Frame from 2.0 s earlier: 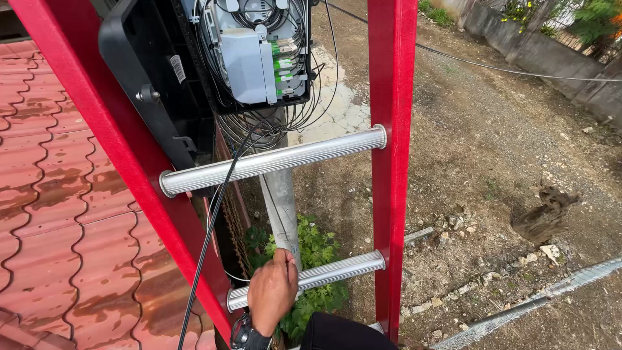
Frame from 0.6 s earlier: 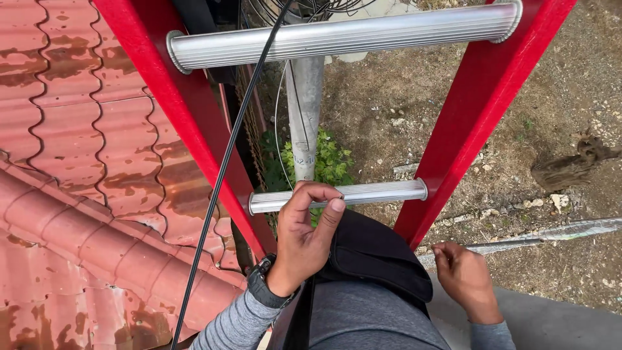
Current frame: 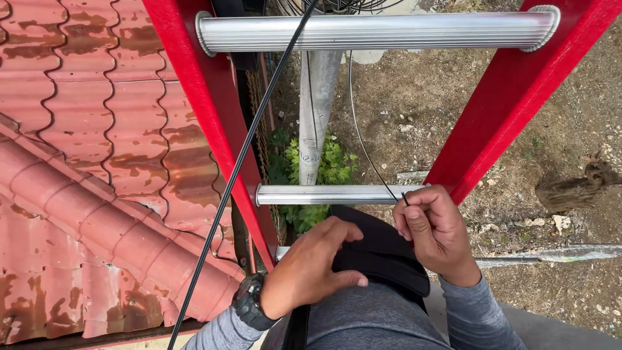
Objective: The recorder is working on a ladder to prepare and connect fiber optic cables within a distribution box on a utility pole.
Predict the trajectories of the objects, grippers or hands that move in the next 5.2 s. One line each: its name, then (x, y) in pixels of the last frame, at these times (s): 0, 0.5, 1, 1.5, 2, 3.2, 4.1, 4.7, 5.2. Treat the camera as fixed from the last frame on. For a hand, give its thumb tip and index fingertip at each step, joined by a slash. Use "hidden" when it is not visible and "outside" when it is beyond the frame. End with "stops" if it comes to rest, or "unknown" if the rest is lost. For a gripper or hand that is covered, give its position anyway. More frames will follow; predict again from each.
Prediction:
thin black fiber optic cable: (374, 170) (375, 161) (332, 161) (331, 157) (340, 157) (351, 156) (336, 163) (331, 164) (335, 169)
orange fiber stripping tool: hidden hidden hidden hidden (324, 244) (332, 220) (328, 184) (328, 192) (304, 185)
left hand: (359, 281)/(351, 242) (320, 270)/(319, 255) (295, 330)/(305, 309) (326, 242)/(325, 243) (326, 250)/(323, 240) (324, 221)/(338, 209) (323, 203)/(333, 188) (320, 197)/(324, 179) (289, 184)/(301, 166)
right hand: (406, 211)/(405, 208) (362, 246)/(360, 216) (333, 216)/(335, 216) (330, 212)/(334, 212) (338, 221)/(346, 218) (345, 226)/(336, 190) (360, 190)/(357, 197) (343, 206)/(346, 207) (363, 197)/(343, 198)

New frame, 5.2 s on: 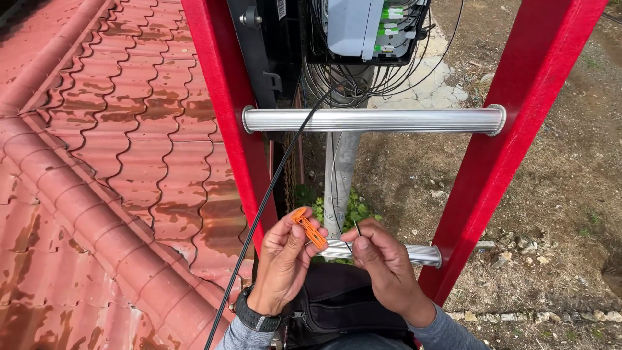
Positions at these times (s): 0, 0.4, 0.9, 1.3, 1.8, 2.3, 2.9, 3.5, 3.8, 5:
orange fiber stripping tool: (310, 228) (298, 225) (299, 223) (301, 223) (302, 223) (309, 227) (314, 227) (315, 227) (315, 227) (282, 225)
left hand: (296, 227)/(309, 212) (285, 225)/(296, 207) (285, 223)/(296, 208) (288, 223)/(300, 208) (289, 223)/(301, 208) (298, 228)/(307, 212) (314, 234)/(313, 209) (291, 220)/(312, 213) (310, 225)/(314, 211) (283, 218)/(291, 211)
right hand: (361, 241)/(345, 242) (346, 254)/(345, 250) (340, 259)/(341, 263) (339, 257)/(340, 260) (339, 256)/(340, 260) (338, 253)/(339, 256) (338, 248)/(341, 254) (338, 247)/(342, 254) (338, 246)/(342, 253) (345, 254)/(348, 259)

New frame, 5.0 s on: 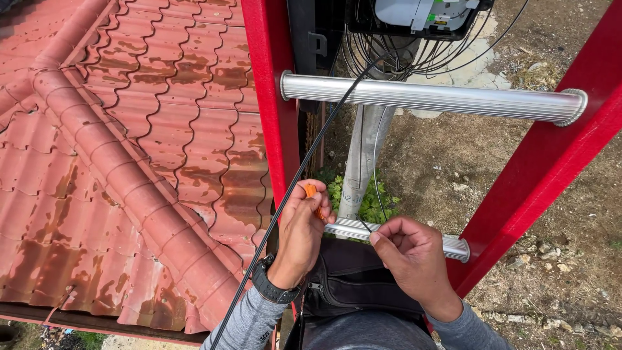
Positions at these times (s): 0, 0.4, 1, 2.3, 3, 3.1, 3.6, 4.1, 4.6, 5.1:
thin black fiber optic cable: (379, 197) (382, 195) (395, 186) (409, 193) (400, 191) (402, 189) (397, 194) (383, 228) (382, 221) (405, 214)
orange fiber stripping tool: (314, 199) (318, 208) (359, 252) hidden (376, 282) (372, 280) hidden hidden hidden hidden
left hand: (317, 192)/(323, 186) (344, 198)/(349, 203) (368, 258)/(364, 256) (363, 296)/(367, 257) (362, 317)/(368, 283) (367, 325)/(364, 292) (354, 259)/(345, 256) (331, 303)/(330, 287) (322, 268)/(315, 263) (328, 267)/(320, 257)
right hand: (374, 237)/(376, 242) (374, 237)/(376, 240) (392, 227)/(396, 228) (381, 253)/(390, 254) (383, 248)/(391, 251) (383, 246)/(391, 249) (377, 253)/(385, 256) (367, 313)/(354, 308) (354, 287)/(346, 271) (388, 285)/(375, 276)

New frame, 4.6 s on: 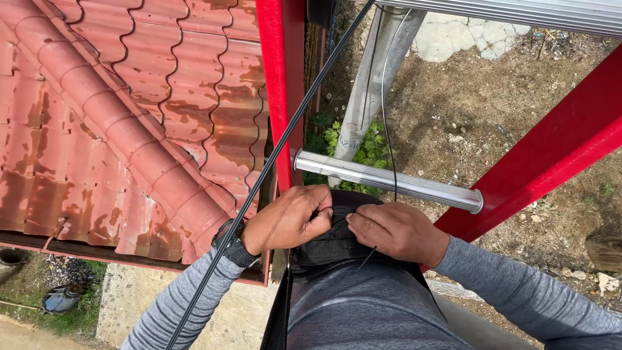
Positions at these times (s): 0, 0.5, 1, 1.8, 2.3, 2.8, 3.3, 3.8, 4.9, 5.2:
thin black fiber optic cable: (394, 167) (420, 161) (433, 155) (405, 143) (402, 148) (402, 151) (400, 148) (391, 130) (402, 133) (406, 122)
small clear plastic packet: hidden hidden hidden hidden hidden hidden (369, 254) (370, 207) (398, 182) (381, 196)
green and white fiber connector: hidden hidden hidden hidden hidden hidden (370, 260) (372, 212) hidden hidden
tiny orange connector cap: hidden hidden hidden hidden hidden hidden (369, 250) (373, 199) hidden hidden
left hand: (325, 215)/(318, 209) (333, 214)/(325, 203) (322, 199)/(311, 194) (351, 252)/(357, 230) (351, 223)/(348, 220) (349, 239)/(350, 233) (362, 232)/(343, 238) (379, 185)/(370, 171) (401, 184)/(395, 180) (374, 150)/(377, 161)
right hand: (358, 235)/(350, 219) (393, 234)/(381, 224) (401, 248)/(399, 209) (380, 204)/(390, 206) (376, 212)/(384, 214) (374, 216)/(384, 219) (385, 214)/(384, 213) (391, 180)/(388, 178) (405, 185)/(401, 193) (393, 179)/(396, 182)

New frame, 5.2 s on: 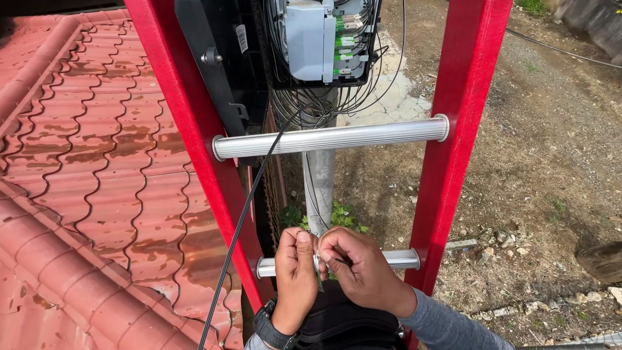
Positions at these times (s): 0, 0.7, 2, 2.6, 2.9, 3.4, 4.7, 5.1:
thin black fiber optic cable: (317, 209) (331, 240) (321, 205) (322, 205) (317, 212) (315, 215) (320, 216) (322, 214)
small clear plastic packet: (320, 272) (313, 292) hidden hidden hidden hidden hidden hidden
green and white fiber connector: hidden (298, 249) hidden (305, 264) (306, 264) (299, 258) (265, 274) (264, 277)
tiny orange connector cap: hidden hidden hidden hidden hidden (327, 244) (301, 258) (305, 262)
left hand: (306, 234)/(314, 241) (277, 214)/(288, 221) (310, 233)/(315, 216) (320, 246)/(329, 250) (326, 253)/(332, 248) (324, 249)/(325, 241) (299, 265)/(295, 257) (302, 269)/(299, 260)
right hand: (320, 256)/(325, 258) (329, 318)/(329, 315) (319, 250)/(320, 246) (335, 251)/(332, 244) (337, 255)/(334, 248) (334, 251)/(331, 241) (323, 266)/(312, 263) (317, 267)/(308, 263)

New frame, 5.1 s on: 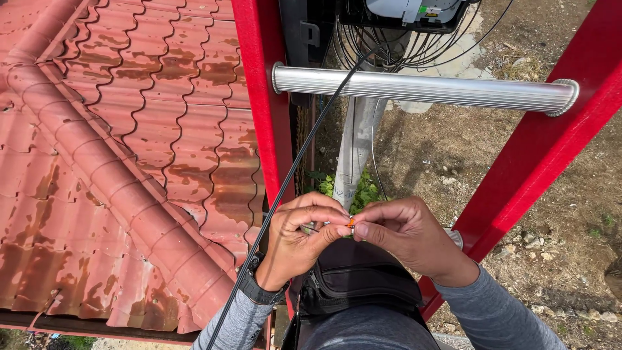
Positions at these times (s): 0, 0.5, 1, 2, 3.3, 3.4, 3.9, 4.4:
thin black fiber optic cable: (377, 178) (376, 176) (382, 177) (380, 176) (374, 172) (375, 171) (378, 172) (386, 166)

